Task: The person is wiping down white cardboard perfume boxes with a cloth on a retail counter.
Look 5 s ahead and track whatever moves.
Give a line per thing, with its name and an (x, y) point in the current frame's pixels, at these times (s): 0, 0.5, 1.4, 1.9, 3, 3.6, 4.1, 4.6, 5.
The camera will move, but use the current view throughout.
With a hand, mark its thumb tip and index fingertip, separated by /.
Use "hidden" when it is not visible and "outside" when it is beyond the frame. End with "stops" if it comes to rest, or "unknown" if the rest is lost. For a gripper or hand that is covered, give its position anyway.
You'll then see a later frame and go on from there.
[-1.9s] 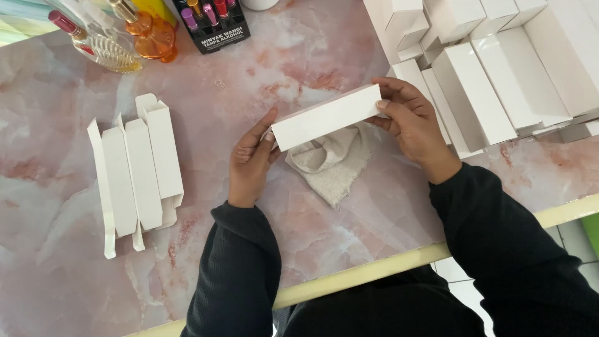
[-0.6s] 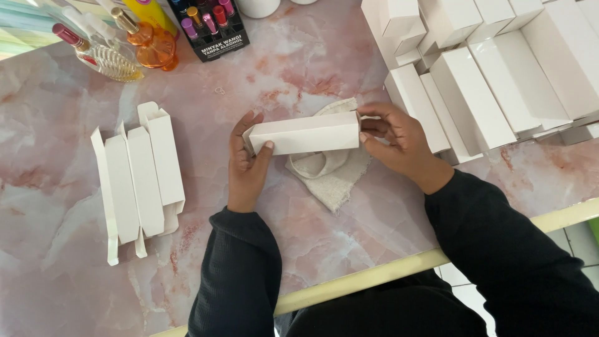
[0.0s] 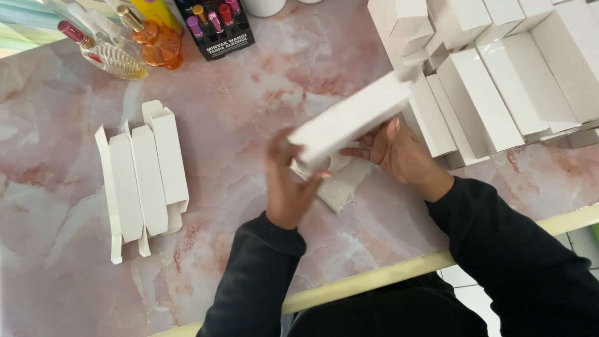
white cardboard perfume box: (350, 116) (377, 105) (255, 85) (339, 129) (322, 139) (324, 133) (326, 135) stops
off-white wiping cloth: (337, 175) (337, 175) (332, 145) (320, 177) (294, 152) (278, 177) (305, 176) (310, 127) (322, 107)
left hand: (334, 174)/(300, 146) (309, 163)/(310, 134) (272, 141)/(253, 123) (309, 168)/(309, 146) (352, 219)/(325, 175) (351, 221)/(318, 184) (351, 222)/(316, 180) (350, 221)/(318, 180) (349, 221)/(317, 186)
right hand: (396, 119)/(359, 107) (369, 117)/(384, 97) (349, 146)/(332, 132) (326, 176)/(325, 154) (318, 139)/(302, 129) (302, 175)/(290, 169) (331, 168)/(320, 157) (326, 136)/(311, 126) (343, 113)/(325, 102)

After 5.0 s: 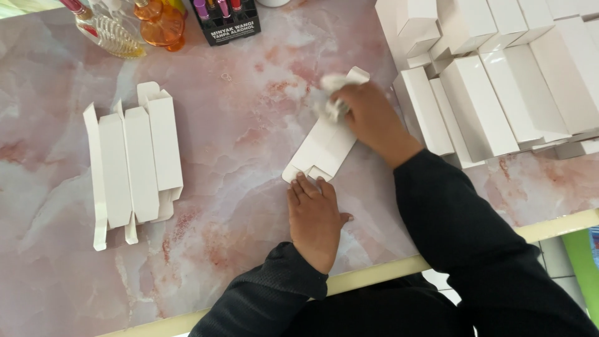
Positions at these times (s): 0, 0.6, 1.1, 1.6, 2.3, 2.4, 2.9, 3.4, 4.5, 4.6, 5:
white cardboard perfume box: (330, 134) (330, 130) (333, 128) (330, 129) (329, 128) (332, 128) (327, 132) (329, 133) (330, 117) (331, 120) (322, 130)
off-white wiping cloth: (335, 98) (336, 149) (310, 163) (313, 130) (305, 143) (298, 161) (329, 108) (343, 98) (369, 84) (367, 81) (309, 131)
left hand: (347, 218)/(318, 181) (347, 218)/(317, 182) (347, 219)/(315, 184) (347, 220)/(316, 182) (346, 219)/(316, 181) (348, 220)/(313, 183) (347, 220)/(315, 180) (347, 220)/(314, 179) (321, 168)/(308, 139) (313, 153)/(308, 127) (290, 146)/(275, 131)
right hand: (348, 110)/(331, 97) (353, 149)/(332, 142) (324, 172)/(307, 165) (321, 140)/(306, 132) (318, 149)/(299, 138) (311, 175)/(295, 179) (344, 121)/(326, 119) (360, 106)/(345, 101) (355, 105)/(378, 62) (363, 92)/(379, 62) (312, 150)/(315, 107)

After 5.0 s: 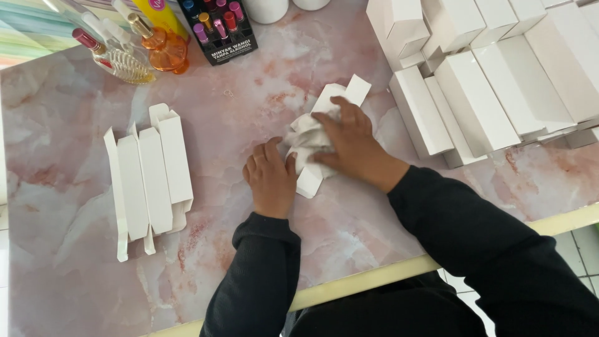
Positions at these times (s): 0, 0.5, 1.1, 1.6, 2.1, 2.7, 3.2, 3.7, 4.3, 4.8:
off-white wiping cloth: (309, 139) (322, 110) (299, 166) (309, 133) (324, 127) (318, 181) (334, 121) (347, 91) (348, 96) (367, 91)
left hand: (292, 154)/(277, 141) (312, 188)/(295, 159) (344, 209)/(328, 187) (345, 201)/(321, 176) (309, 177)/(311, 161) (306, 172)/(307, 156) (311, 177)/(303, 155) (310, 177)/(289, 138) (310, 178)/(293, 140) (324, 169)/(307, 135)
right hand: (314, 157)/(314, 116) (337, 118)/(326, 105) (309, 168)/(294, 163) (313, 141)/(310, 130) (332, 133)/(319, 123) (326, 193)/(311, 191) (345, 134)/(346, 128) (353, 104)/(353, 85) (354, 100)/(355, 94) (362, 82)/(372, 58)

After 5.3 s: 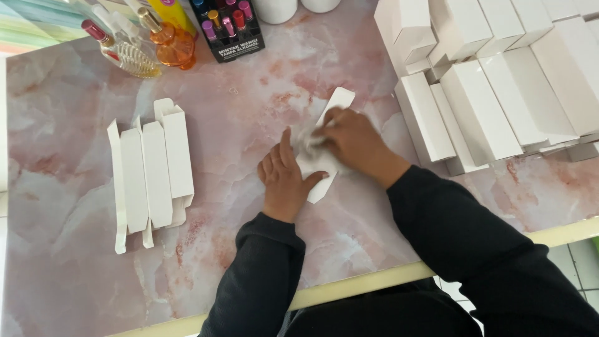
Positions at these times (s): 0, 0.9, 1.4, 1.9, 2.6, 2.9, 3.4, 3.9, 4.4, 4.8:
white cardboard perfume box: (321, 148) (320, 156) (324, 162) (326, 162) (325, 166) (328, 164) (326, 138) (329, 155) stops
off-white wiping cloth: (313, 144) (341, 118) (341, 173) (310, 189) (343, 150) (327, 135) (361, 97) (318, 148) (314, 181) (353, 125)
left hand: (327, 175)/(285, 133) (342, 187)/(331, 172) (293, 169)/(313, 156) (297, 167)/(313, 159) (295, 172)/(314, 161) (327, 194)/(312, 158) (332, 180)/(301, 137) (323, 186)/(287, 137) (319, 199)/(286, 138) (321, 200)/(286, 138)
right hand: (323, 141)/(316, 134) (340, 123)/(338, 112) (343, 167)/(337, 156) (316, 197)/(313, 188) (341, 150)/(333, 140) (329, 143)/(326, 129) (371, 97)/(366, 72) (329, 151)/(320, 144) (320, 190)/(309, 177) (353, 127)/(359, 116)

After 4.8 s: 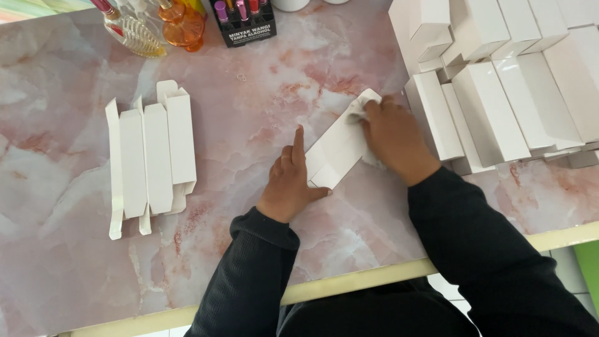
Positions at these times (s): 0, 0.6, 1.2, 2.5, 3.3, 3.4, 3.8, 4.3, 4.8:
white cardboard perfume box: (340, 146) (341, 147) (337, 146) (315, 93) (331, 108) (300, 95) (335, 91) (290, 109) (357, 155)
off-white wiping cloth: (362, 120) (359, 108) (356, 140) (335, 150) (427, 72) (396, 79) (386, 90) (375, 102) (384, 93)
left hand: (327, 193)/(296, 129) (330, 190)/(300, 129) (302, 156)/(302, 135) (328, 142)/(302, 117) (332, 155)/(320, 132) (319, 138)/(295, 113) (321, 151)/(318, 118) (292, 134)/(277, 111) (344, 172)/(347, 139)
right hand: (363, 122)/(369, 111) (363, 112)/(364, 101) (360, 142)/(355, 129) (327, 136)/(330, 113) (461, 56)/(447, 44) (429, 73)/(414, 63) (347, 115)/(346, 96) (388, 97)/(385, 89) (394, 93)/(391, 74)

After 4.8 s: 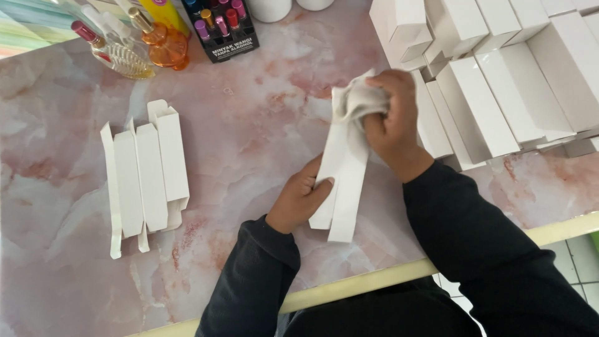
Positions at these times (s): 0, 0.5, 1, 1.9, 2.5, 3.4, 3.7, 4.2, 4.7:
white cardboard perfume box: (343, 161) (308, 136) (238, 132) (252, 126) (256, 145) (327, 168) (338, 183) (340, 195) (314, 154)
off-white wiping cloth: (363, 98) (311, 145) (280, 163) (327, 165) (316, 133) (344, 114) (379, 75) (337, 152) (334, 166)
left hand: (331, 179)/(332, 145) (285, 154)/(306, 133) (239, 146)/(259, 128) (293, 151)/(275, 129) (299, 154)/(299, 138) (324, 184)/(322, 164) (331, 197)/(333, 172) (338, 200)/(336, 180) (300, 156)/(323, 137)
right hand: (374, 97)/(368, 79) (311, 166)/(295, 144) (303, 181)/(286, 180) (314, 142)/(323, 118) (296, 178)/(286, 170) (341, 113)/(356, 75) (387, 68)/(421, 42) (325, 134)/(349, 144) (347, 159)/(334, 144)

